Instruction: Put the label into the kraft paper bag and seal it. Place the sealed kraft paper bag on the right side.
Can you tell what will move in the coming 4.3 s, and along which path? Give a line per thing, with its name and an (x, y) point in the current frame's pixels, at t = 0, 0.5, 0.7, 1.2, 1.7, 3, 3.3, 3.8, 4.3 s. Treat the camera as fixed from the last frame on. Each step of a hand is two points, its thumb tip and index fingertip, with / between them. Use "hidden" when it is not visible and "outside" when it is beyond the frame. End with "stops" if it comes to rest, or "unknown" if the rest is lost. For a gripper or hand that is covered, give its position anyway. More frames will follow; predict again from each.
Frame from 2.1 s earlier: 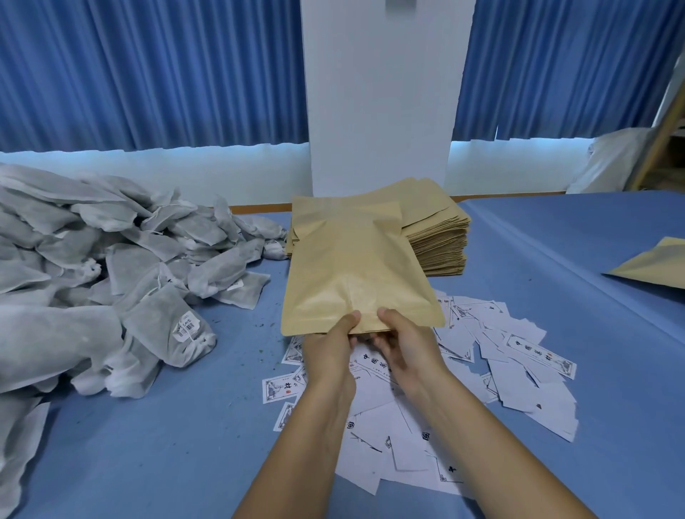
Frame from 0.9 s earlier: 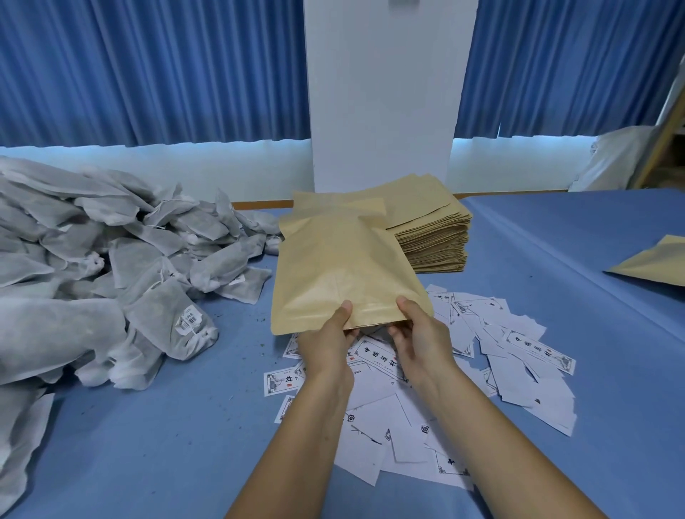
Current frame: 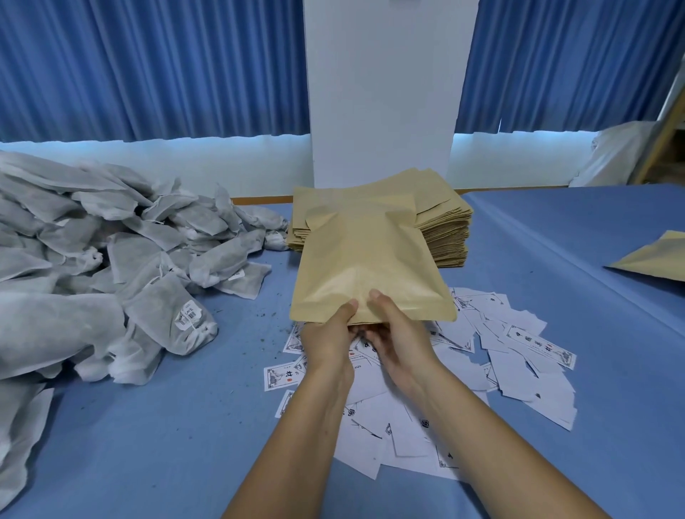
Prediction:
filled kraft paper bag: (367, 260) (415, 245) (477, 233) (483, 250) (485, 253) (669, 259) outside stops
kraft paper bag with window: (407, 187) (407, 187) (407, 187) (407, 187) (407, 187) (407, 187) (407, 187) (392, 191) (400, 199)
left hand: (357, 305)/(349, 300) (381, 256)/(369, 253) (468, 240)/(459, 241) (466, 261)/(469, 262) (466, 263)/(477, 278) (642, 330)/(638, 294) (608, 328)/(607, 294) (396, 232)/(384, 204) (372, 243)/(379, 241)
right hand: (367, 297)/(365, 296) (417, 261)/(422, 257) (483, 247)/(490, 240) (522, 279)/(525, 267) (548, 287)/(552, 282) outside (586, 281)/(578, 278) (445, 297)/(435, 299) (465, 261)/(442, 278)

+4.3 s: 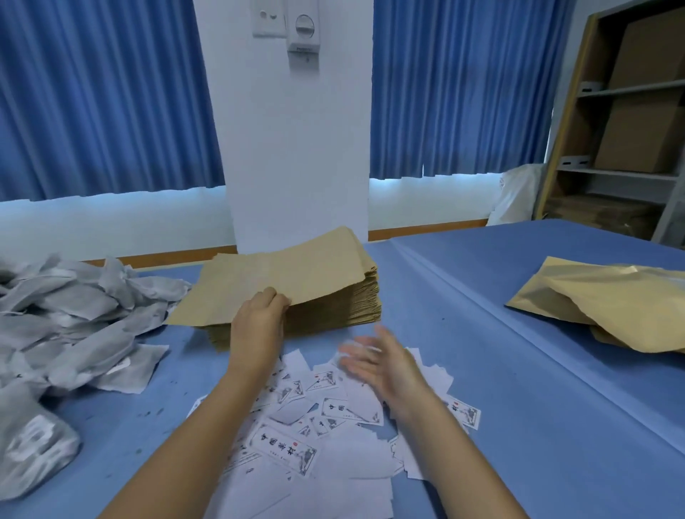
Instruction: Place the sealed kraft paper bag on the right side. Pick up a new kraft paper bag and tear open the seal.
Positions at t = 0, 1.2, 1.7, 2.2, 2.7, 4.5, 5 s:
kraft paper bag with window: (276, 278) (202, 326) (215, 322) (188, 334) (231, 347) (181, 274) (110, 341)
left hand: (274, 314)/(282, 311) (227, 365)/(209, 398) (239, 373)/(239, 392) (251, 377)/(250, 372) (240, 387)/(237, 406) (201, 364)/(209, 377) (198, 365)/(216, 360)
right hand: (369, 325)/(350, 342) (231, 389)/(228, 377) (254, 389)/(241, 385) (256, 375)/(251, 374) (248, 374)/(241, 378) (237, 344)/(234, 329) (245, 324)/(230, 315)

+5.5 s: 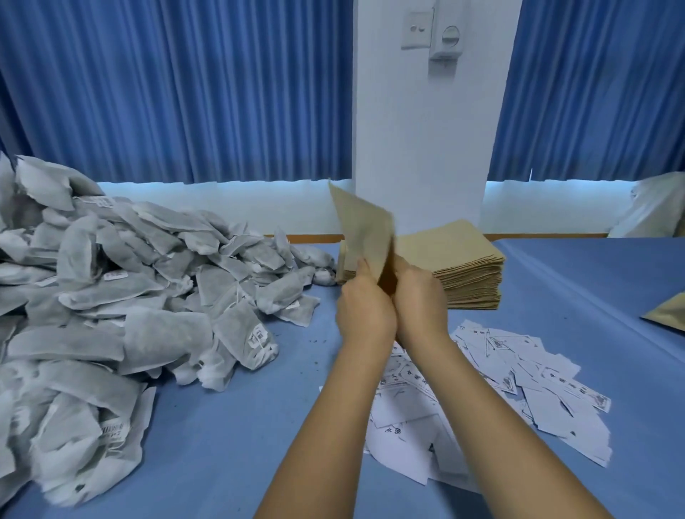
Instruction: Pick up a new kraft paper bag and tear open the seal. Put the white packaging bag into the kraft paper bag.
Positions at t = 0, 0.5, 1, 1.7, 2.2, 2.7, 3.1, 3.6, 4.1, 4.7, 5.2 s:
kraft paper bag with window: (366, 235) (389, 220) (372, 266) (393, 271) (383, 251) (358, 261) (328, 267) (326, 261) (344, 257) (358, 260) (329, 258)
white sachet: (166, 338) (166, 338) (166, 338) (300, 370) (386, 327) (356, 308) (332, 292) (328, 281) (348, 265) (340, 270) hidden
white sachet with barcode tag: (245, 335) (245, 335) (245, 335) (245, 335) (245, 335) (245, 335) (177, 447) (207, 357) (267, 323) (254, 264) (356, 287)
small white sachet: hidden hidden hidden (257, 328) (257, 328) (257, 328) (257, 328) (257, 328) (286, 325) (243, 229) hidden
left hand: (370, 279)/(368, 261) (396, 286)/(393, 233) (333, 319)/(295, 281) (329, 356)/(326, 340) (371, 300)/(379, 293) (379, 301)/(381, 290) (238, 404)/(229, 390) (216, 364)/(223, 340) (296, 339)/(287, 311) (280, 250)/(261, 233) (348, 290)/(342, 282)
right hand: (395, 276)/(391, 269) (415, 268)/(404, 272) (422, 320)/(407, 267) (422, 325)/(426, 272) (402, 331)/(406, 277) (395, 335)/(395, 276) (353, 292)/(347, 253) (357, 282)/(349, 242) (383, 266)/(373, 235) (389, 282)/(379, 288) (371, 297)/(347, 282)

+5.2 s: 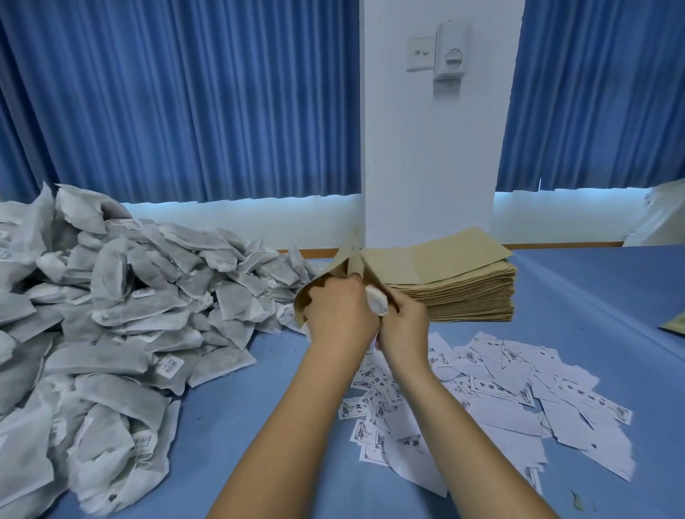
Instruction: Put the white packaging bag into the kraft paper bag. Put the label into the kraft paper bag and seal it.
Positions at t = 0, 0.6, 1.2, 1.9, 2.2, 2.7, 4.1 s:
kraft paper bag with window: (345, 273) (385, 278) (331, 309) (350, 323) (348, 323) (348, 323) (392, 303)
white sachet with barcode tag: (370, 301) (377, 294) (333, 314) (352, 327) (348, 326) (365, 323) hidden
printed paper label: hidden hidden (425, 358) (376, 326) (353, 327) (342, 328) hidden
left hand: (363, 304)/(357, 296) (368, 295)/(349, 256) (318, 347)/(302, 311) (349, 359)/(353, 342) (355, 364)/(357, 347) (364, 340)/(365, 336) (378, 328)/(367, 322)
right hand: (385, 310)/(362, 296) (419, 310)/(399, 301) (417, 361)/(415, 356) (403, 326)/(400, 329) (360, 326)/(360, 328) (407, 347)/(376, 308) (426, 325)/(428, 324)

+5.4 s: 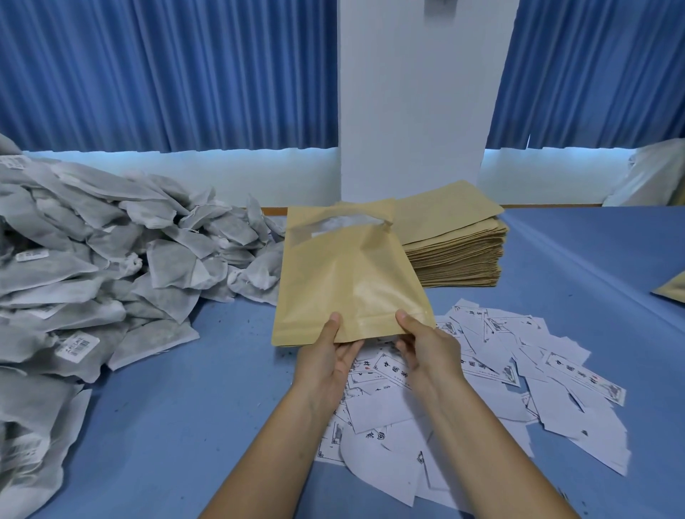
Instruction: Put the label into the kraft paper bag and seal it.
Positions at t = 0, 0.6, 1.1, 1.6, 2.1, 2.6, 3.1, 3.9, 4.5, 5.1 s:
kraft paper bag with window: (349, 274) (354, 278) (364, 276) (365, 275) (358, 276) (347, 276) (350, 273) (359, 272) (381, 270) (353, 271)
left hand: (343, 314)/(344, 312) (356, 318)/(357, 317) (358, 322)/(355, 318) (342, 323)/(334, 317) (368, 329)/(362, 325) (360, 326)/(352, 321) (349, 326)/(344, 323) (333, 322)/(323, 317) (342, 319)/(343, 321) (355, 319)/(347, 312)
right hand: (395, 315)/(403, 322) (373, 320)/(376, 314) (374, 322)/(381, 322) (372, 322)/(382, 314) (379, 320)/(381, 317) (401, 316)/(400, 317) (413, 313)/(402, 318) (391, 321)/(403, 321) (368, 322)/(374, 315) (378, 316)/(378, 310)

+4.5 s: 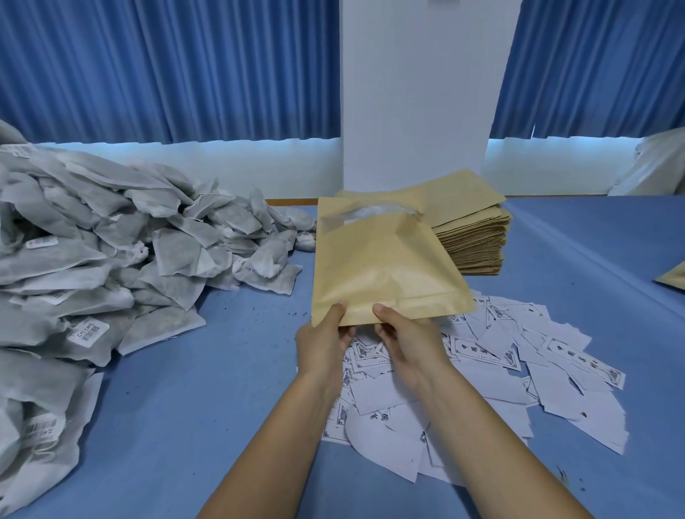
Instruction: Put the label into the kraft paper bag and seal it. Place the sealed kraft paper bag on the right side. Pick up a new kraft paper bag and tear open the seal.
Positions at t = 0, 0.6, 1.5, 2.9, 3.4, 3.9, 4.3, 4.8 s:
kraft paper bag with window: (383, 260) (356, 261) (339, 251) outside stops
empty kraft paper bag: (447, 198) (447, 198) (447, 198) (447, 198) (447, 198) (428, 207) (439, 201) (404, 227)
left hand: (346, 305)/(347, 308) (358, 305)/(351, 299) (324, 287)/(331, 288) unknown
right hand: (371, 308)/(377, 301) (381, 302)/(382, 297) (424, 296)/(405, 290) unknown

